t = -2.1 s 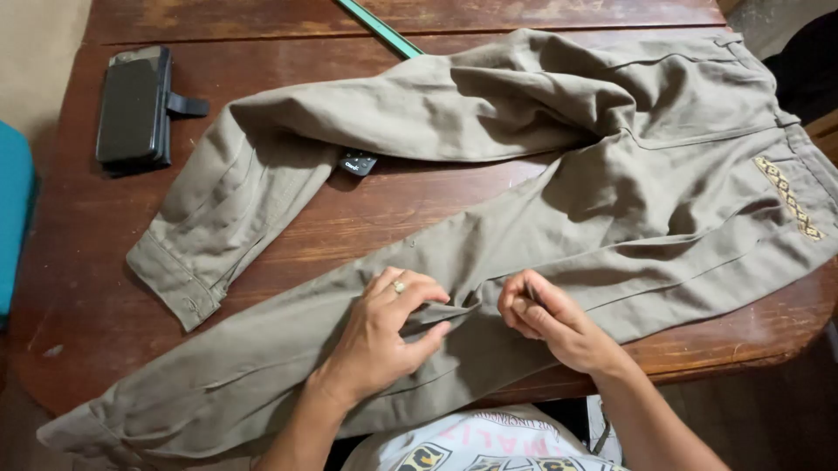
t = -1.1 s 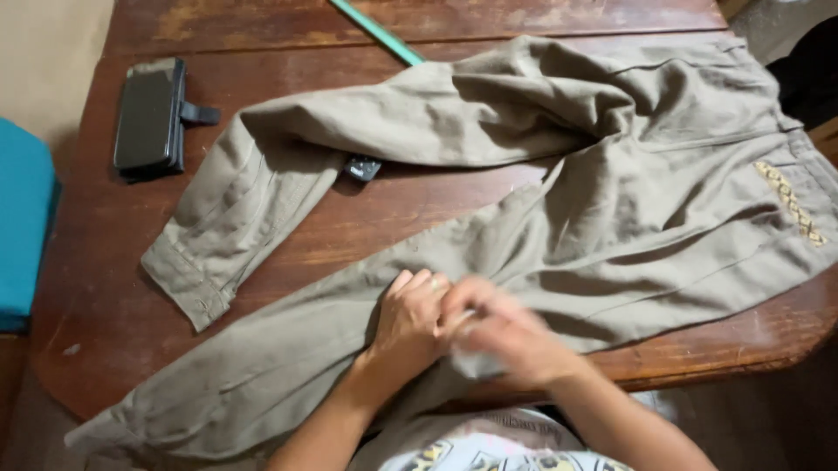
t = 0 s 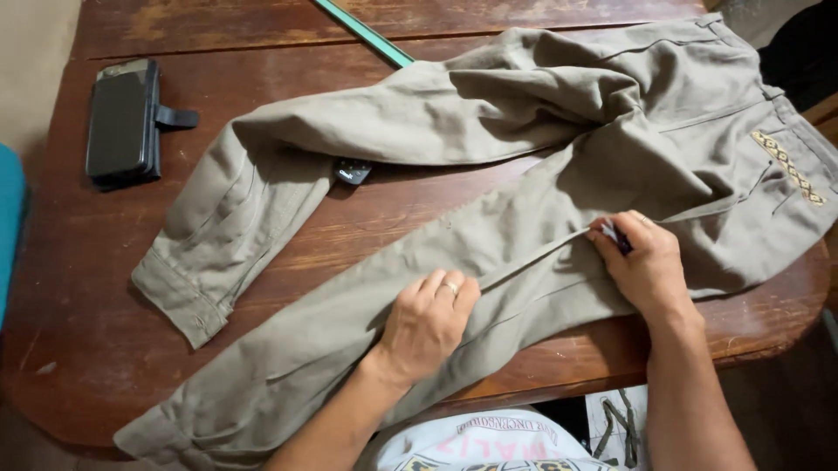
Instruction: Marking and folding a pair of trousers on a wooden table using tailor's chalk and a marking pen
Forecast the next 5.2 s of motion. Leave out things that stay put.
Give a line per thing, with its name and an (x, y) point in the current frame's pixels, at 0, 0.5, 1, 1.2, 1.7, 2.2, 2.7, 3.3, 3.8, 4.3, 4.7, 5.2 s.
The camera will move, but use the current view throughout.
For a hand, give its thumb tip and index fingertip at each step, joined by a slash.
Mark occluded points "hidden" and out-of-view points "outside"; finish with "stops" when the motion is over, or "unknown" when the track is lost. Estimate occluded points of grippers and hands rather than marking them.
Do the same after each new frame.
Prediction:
small dark blue thread snips: (617, 237) (560, 287) (518, 324) (496, 318) (448, 305) stops
left hand: (463, 284)/(467, 290) (469, 304)/(459, 304) (440, 312)/(440, 307) (433, 308)/(436, 307) (430, 308)/(433, 305) (430, 307)/(432, 307) stops
right hand: (592, 230)/(602, 229) (523, 286)/(522, 276) (498, 323)/(482, 320) (481, 296)/(474, 304) (440, 313)/(455, 314) stops

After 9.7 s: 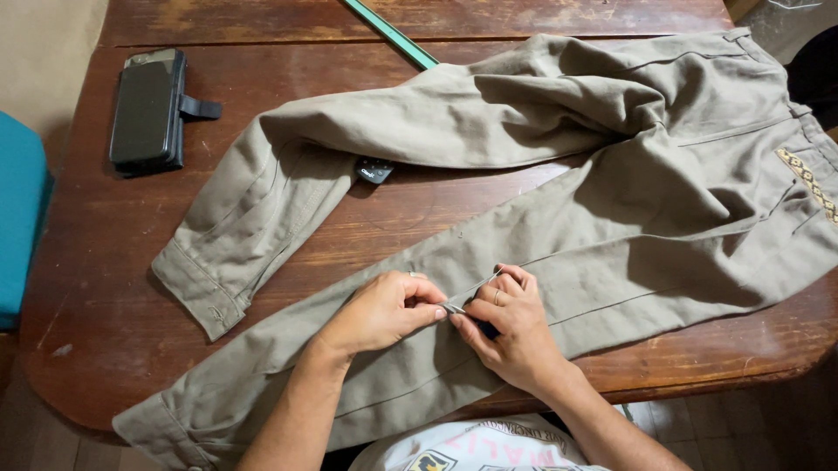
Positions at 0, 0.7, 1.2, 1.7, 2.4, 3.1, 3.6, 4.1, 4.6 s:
small dark blue thread snips: (465, 315) (464, 316) (469, 311) (504, 289) (549, 279) (532, 283) (532, 281) (547, 268) (545, 285)
left hand: (442, 312)/(445, 317) (443, 313)/(443, 319) (442, 314)/(444, 317) (441, 314)/(444, 317) (503, 282)/(498, 279) (505, 272)/(505, 286) (507, 271)/(507, 287) (512, 283)/(514, 284) (511, 292)/(498, 291)
right hand: (454, 317)/(467, 324) (452, 319)/(464, 324) (459, 312)/(471, 323) (501, 293)/(493, 315) (539, 282)/(542, 288) (526, 292)/(537, 300) (526, 292)/(537, 298) (539, 269)/(544, 284) (527, 277)/(516, 274)

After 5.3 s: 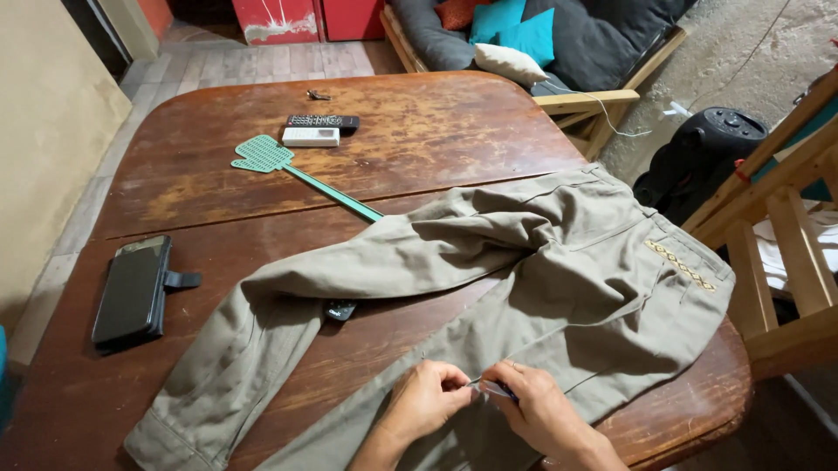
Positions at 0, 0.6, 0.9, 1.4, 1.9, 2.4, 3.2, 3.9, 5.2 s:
khaki trousers: (500, 317) (501, 318) (504, 317) (507, 318) (509, 319) (508, 320) (508, 337) (501, 338) (490, 338)
small dark blue thread snips: (495, 389) (486, 392) (482, 400) (484, 406) (479, 404) (491, 392) (445, 460) (518, 382) hidden
left hand: (473, 392)/(467, 400) (474, 412)/(460, 402) (462, 401)/(463, 402) (465, 403)/(467, 400) (478, 399)/(457, 409) (469, 420)/(466, 409) (447, 433)/(443, 428) (440, 427)/(438, 403) unknown
right hand: (490, 389)/(486, 386) (485, 395)/(471, 383) (486, 401)/(477, 381) (477, 394)/(483, 389) (473, 389)/(487, 385) (472, 394)/(477, 410) (434, 460)/(426, 464) (498, 383)/(493, 378) outside

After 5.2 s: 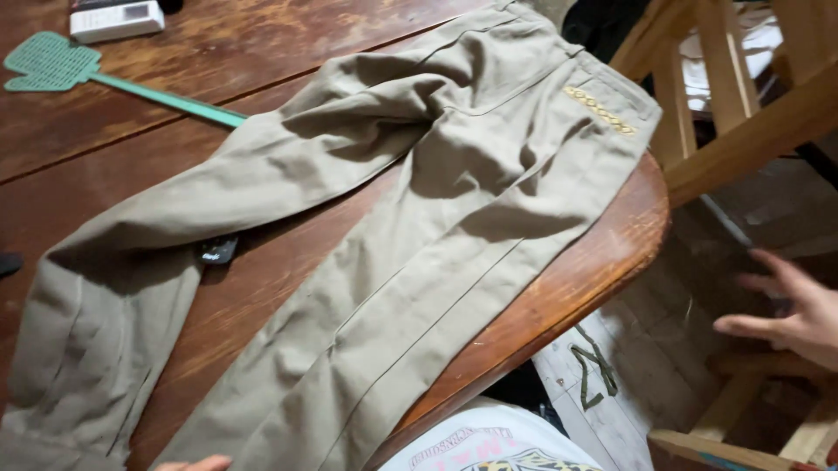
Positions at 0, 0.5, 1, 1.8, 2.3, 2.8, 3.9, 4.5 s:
khaki trousers: (412, 233) (412, 233) (419, 228) (425, 205) (458, 199) stops
small dark blue thread snips: hidden hidden (393, 291) (607, 196) (564, 245) (572, 271) (457, 315) (450, 318)
right hand: (722, 324)/(752, 248) (713, 258)/(715, 250) (410, 296)/(376, 278) (572, 182)/(550, 177) (538, 240)/(532, 233) (576, 247)/(551, 244) (441, 314)/(466, 326) (435, 319)/(456, 329)

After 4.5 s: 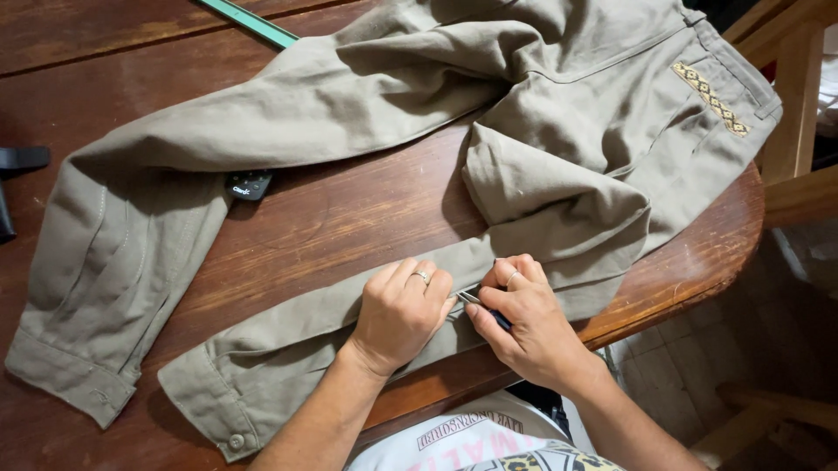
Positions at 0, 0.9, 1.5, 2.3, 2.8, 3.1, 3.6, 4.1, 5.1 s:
small dark blue thread snips: (484, 309) (481, 307) (527, 278) (560, 281) (560, 287) (561, 285) (571, 264) (570, 291) (498, 287)
left hand: (451, 286)/(434, 296) (453, 288)/(433, 295) (458, 285)/(430, 296) (516, 261)/(506, 281) (531, 278)/(510, 289) (531, 275)/(511, 290) (531, 272)/(509, 288) (526, 260)/(511, 267) (488, 278)/(480, 282)
right hand: (468, 307)/(488, 322) (465, 304)/(486, 316) (526, 284)/(525, 308) (549, 280)/(554, 308) (545, 284)/(558, 311) (549, 281)/(560, 313) (563, 265)/(553, 294) (544, 284)/(540, 271) (489, 292)/(487, 294)

